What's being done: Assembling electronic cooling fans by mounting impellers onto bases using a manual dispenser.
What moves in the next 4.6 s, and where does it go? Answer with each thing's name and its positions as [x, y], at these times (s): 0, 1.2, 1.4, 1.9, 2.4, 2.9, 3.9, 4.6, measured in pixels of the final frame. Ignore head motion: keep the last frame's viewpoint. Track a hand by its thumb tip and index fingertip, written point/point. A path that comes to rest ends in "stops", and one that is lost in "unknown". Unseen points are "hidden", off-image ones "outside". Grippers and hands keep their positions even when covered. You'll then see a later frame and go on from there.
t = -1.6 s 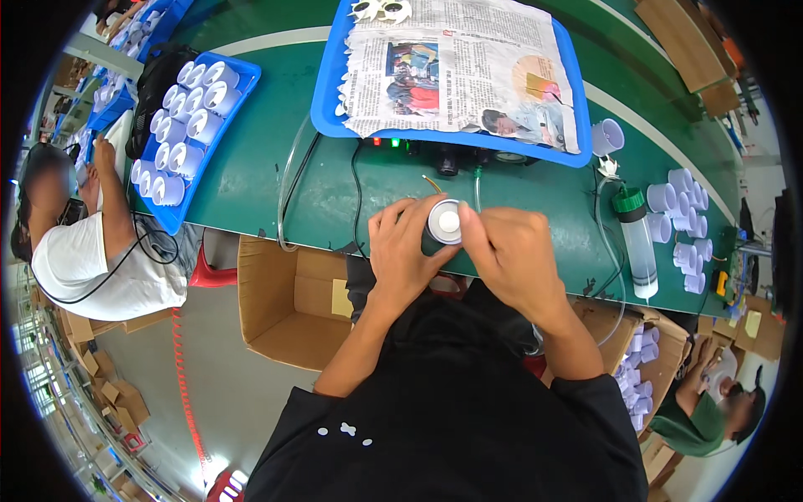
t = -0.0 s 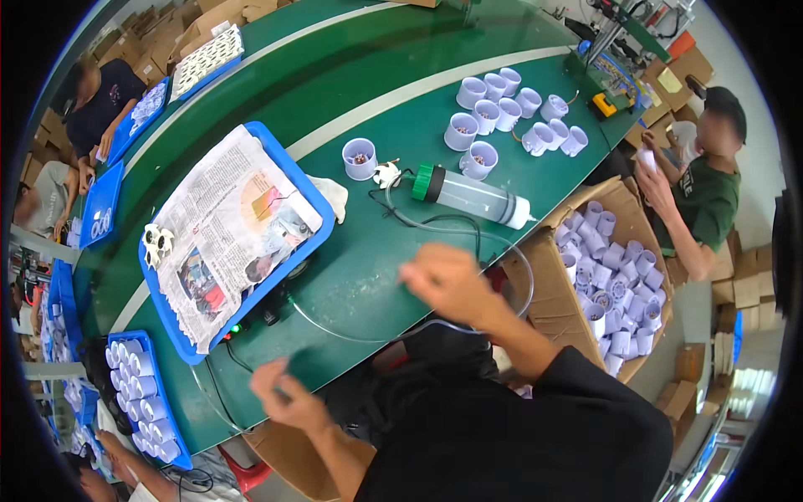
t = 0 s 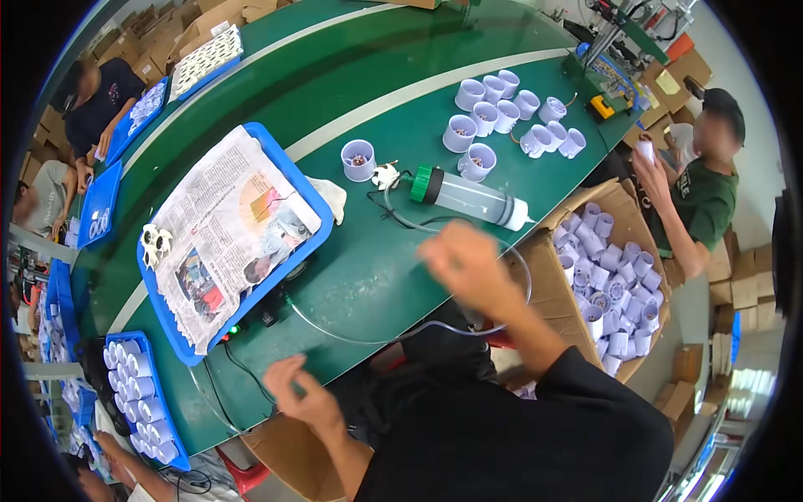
glue dispenser syringe with green cap: [469, 197] [469, 197] [469, 197] [469, 197] [469, 197] [469, 197] [469, 197] [462, 177]
lavender fan housing: [536, 141] [536, 141] [508, 176] [494, 184] [511, 170] [468, 225] [367, 319] [367, 319]
lavender fan housing: [477, 161] [477, 161] [477, 161] [477, 161] [494, 143] [441, 191] [330, 290] [330, 290]
lavender fan housing: hidden hidden hidden hidden hidden [481, 141] [386, 295] [385, 295]
lavender fan housing: hidden hidden hidden hidden hidden [471, 160] [358, 265] [358, 265]
left hand: [277, 371]/[278, 364] [333, 350]/[336, 343] [333, 350]/[336, 343] [334, 351]/[338, 344] [334, 351]/[337, 343] [346, 353]/[304, 342] [390, 325]/[313, 290] [389, 327]/[341, 309]
right hand: [426, 246]/[428, 246] [544, 145]/[543, 132] [531, 159]/[523, 146] [507, 173]/[490, 152] [523, 149]/[513, 141] [503, 195]/[475, 187] [397, 282]/[401, 257] [465, 198]/[464, 151]

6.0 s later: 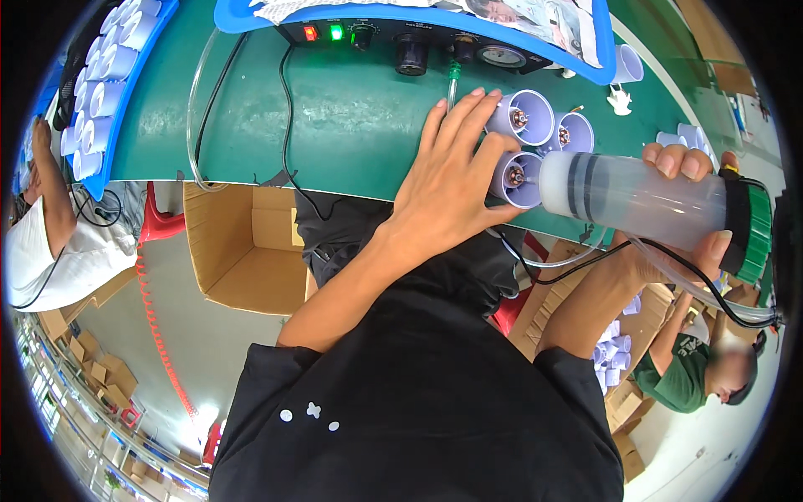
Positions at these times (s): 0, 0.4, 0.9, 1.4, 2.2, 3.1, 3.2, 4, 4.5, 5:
glue dispenser syringe with green cap: [652, 203] [652, 203] [653, 202] [655, 202] [655, 139] [655, 142] [656, 143] [671, 173] [672, 173] [679, 179]
right hand: [722, 276]/[725, 154] [723, 281]/[725, 153] [722, 276]/[726, 154] [728, 276]/[730, 156] [735, 186]/[713, 96] [736, 192]/[718, 103] [737, 195]/[720, 105] [734, 213]/[728, 151] [735, 200]/[727, 144] [741, 213]/[735, 156]

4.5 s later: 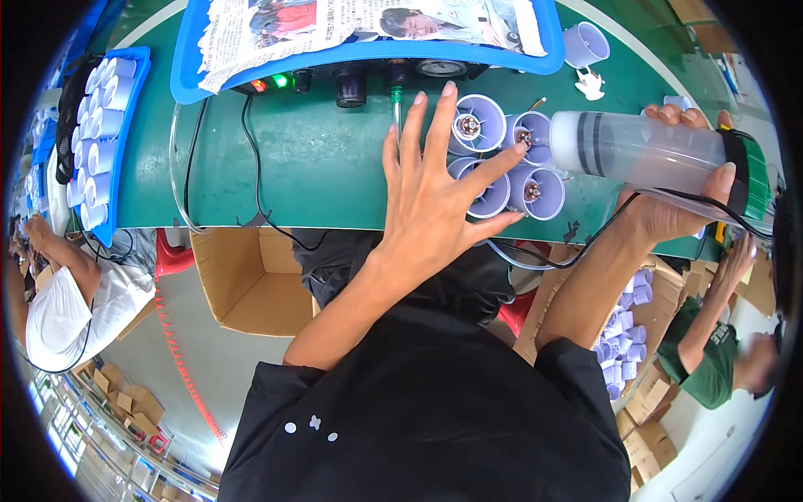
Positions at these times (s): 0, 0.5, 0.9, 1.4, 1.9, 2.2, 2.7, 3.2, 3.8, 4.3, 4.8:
glue dispenser syringe with green cap: [652, 154] [661, 160] [665, 223] [655, 216] [656, 216] [657, 218] [666, 188] [723, 247] [628, 163] [638, 193] [638, 193]
lavender fan housing: [483, 190] [483, 190] [483, 190] [483, 190] [483, 190] [483, 190] [483, 190] [483, 191] [397, 173] [387, 155] [402, 157]
left hand: [505, 214]/[523, 156] [505, 217]/[522, 157] [508, 226]/[521, 187] [523, 223]/[522, 183] [522, 220]/[522, 180] [522, 222]/[522, 181] [494, 219]/[476, 155] [493, 215]/[473, 161] [436, 190]/[387, 137] [420, 175]/[385, 124] [441, 172]/[401, 117]
right hand: [726, 174]/[711, 109] [735, 187]/[723, 121] [730, 291]/[735, 186] [722, 272]/[722, 173] [722, 277]/[724, 168] [722, 282]/[725, 168] [748, 256]/[739, 154] [762, 306]/[764, 234] [607, 154]/[639, 125] outside outside

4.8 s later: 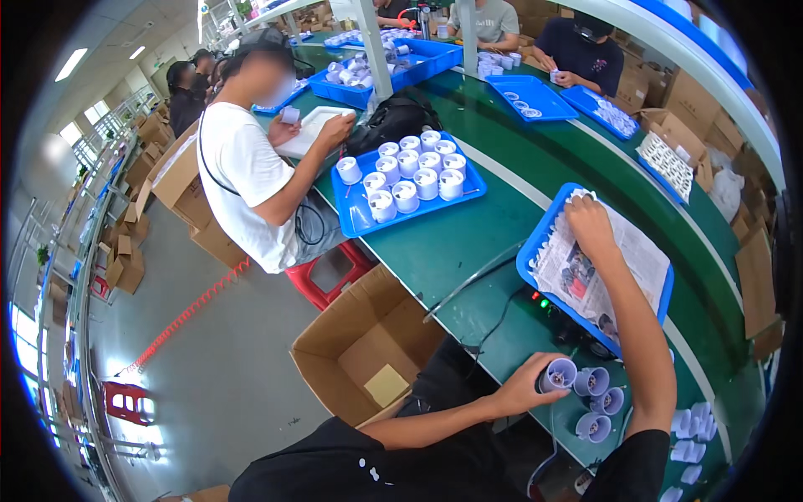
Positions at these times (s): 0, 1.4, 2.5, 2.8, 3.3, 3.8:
lavender fan housing: [557, 375] [555, 375] [551, 374] [428, 250] [351, 200] [374, 210]
white fan impeller: hidden [560, 374] [553, 372] [430, 247] [401, 225] [375, 205]
left hand: [562, 394]/[563, 357] [555, 395]/[564, 356] [553, 392]/[551, 346] [446, 265]/[423, 235] [362, 207]/[345, 182] [379, 231]/[366, 210]
right hand: [573, 217]/[572, 213] [569, 374]/[571, 375] [610, 382]/[601, 408] [612, 390]/[598, 416] [591, 390]/[583, 409] [596, 255]/[600, 259]

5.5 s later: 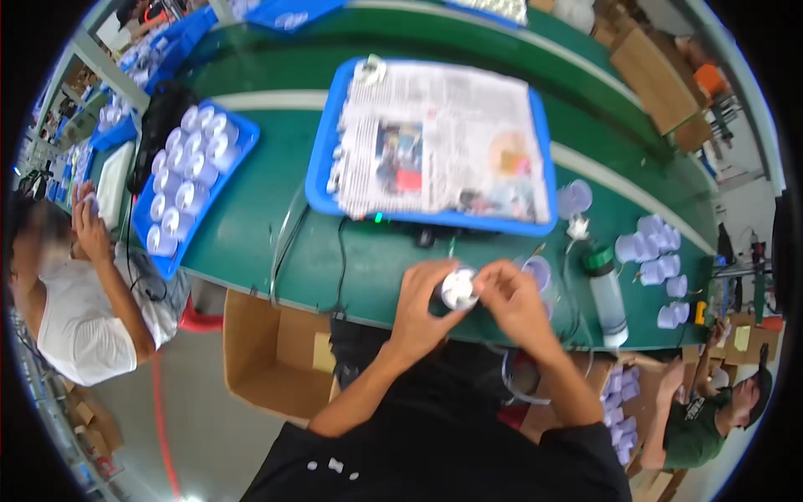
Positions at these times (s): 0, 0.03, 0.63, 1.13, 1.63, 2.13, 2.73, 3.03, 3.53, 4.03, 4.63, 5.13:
lavender fan housing: [458, 290] [456, 291] [462, 279] [465, 290] [468, 292] [432, 294] [161, 235] [151, 247] stops
lavender fan housing: [529, 312] [529, 312] [529, 312] [529, 312] [529, 312] [529, 312] [529, 312] [529, 312] [529, 312] [538, 310] [504, 314] [500, 313]
white fan impeller: [459, 289] [458, 291] [459, 282] [465, 293] [469, 293] [431, 293] [160, 232] [147, 242] stops
white fan impeller: [370, 70] [370, 70] [370, 70] [370, 70] [370, 70] [370, 70] [370, 70] [370, 70] [361, 69] [403, 133] [516, 309] [501, 311]
left hand: [465, 308]/[455, 266] [462, 309]/[452, 268] [466, 301]/[458, 253] [472, 309]/[467, 262] [472, 311]/[469, 266] [443, 311]/[421, 279] [169, 241]/[141, 233] [159, 253]/[137, 242] [496, 329]/[497, 295] [531, 331]/[532, 281] [500, 329]/[503, 286] [496, 328]/[501, 289]
right hand: [477, 285]/[478, 280] [473, 287]/[475, 278] [478, 291]/[471, 278] [479, 288]/[483, 280] [487, 286]/[499, 302] [529, 294]/[527, 326] [517, 313]/[507, 339] [491, 307]/[490, 328] [379, 80]/[366, 73] [435, 162]/[436, 162] [534, 306]/[532, 303] [522, 313]/[527, 315]

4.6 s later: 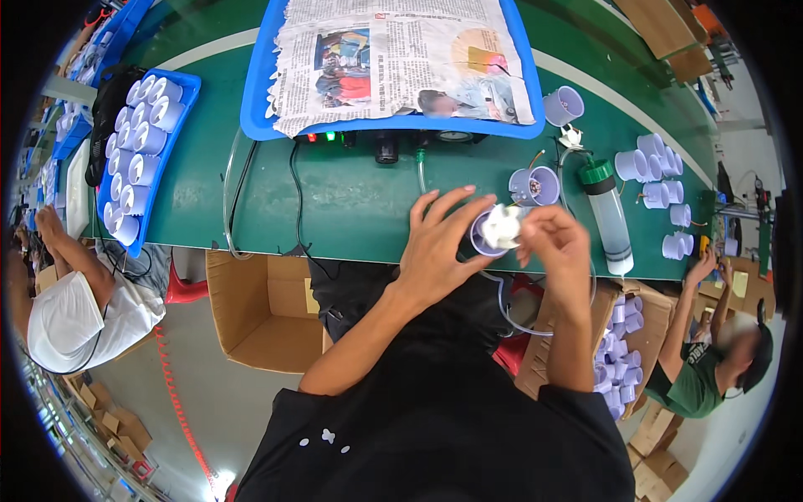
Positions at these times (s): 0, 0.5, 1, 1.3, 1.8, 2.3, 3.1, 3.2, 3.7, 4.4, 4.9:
lavender fan housing: [489, 235] [485, 235] [453, 228] [170, 221] [127, 229] [125, 240] stops
white fan impeller: [501, 227] [485, 232] [449, 229] [167, 222] [124, 226] hidden hidden hidden hidden hidden hidden
newspaper sheet: [399, 60] [399, 60] [399, 60] [399, 60] [399, 60] [399, 60] [395, 43] [396, 41] [454, 5] outside outside
left hand: [487, 253]/[484, 202] [483, 252]/[483, 206] [468, 248]/[454, 214] [195, 215]/[155, 216] [141, 218]/[111, 235] [192, 220]/[189, 211] [356, 200]/[356, 190] [356, 201]/[356, 190] [362, 201]/[360, 189] [357, 220]/[358, 207] [355, 232]/[351, 222]
right hand: [522, 223]/[520, 221] [510, 233]/[516, 235] [525, 218]/[521, 252] [501, 232]/[501, 251] [499, 228]/[502, 248] [554, 209]/[540, 232] [493, 42]/[523, 53] [490, 38]/[518, 48] [549, 5]/[543, 15] outside outside

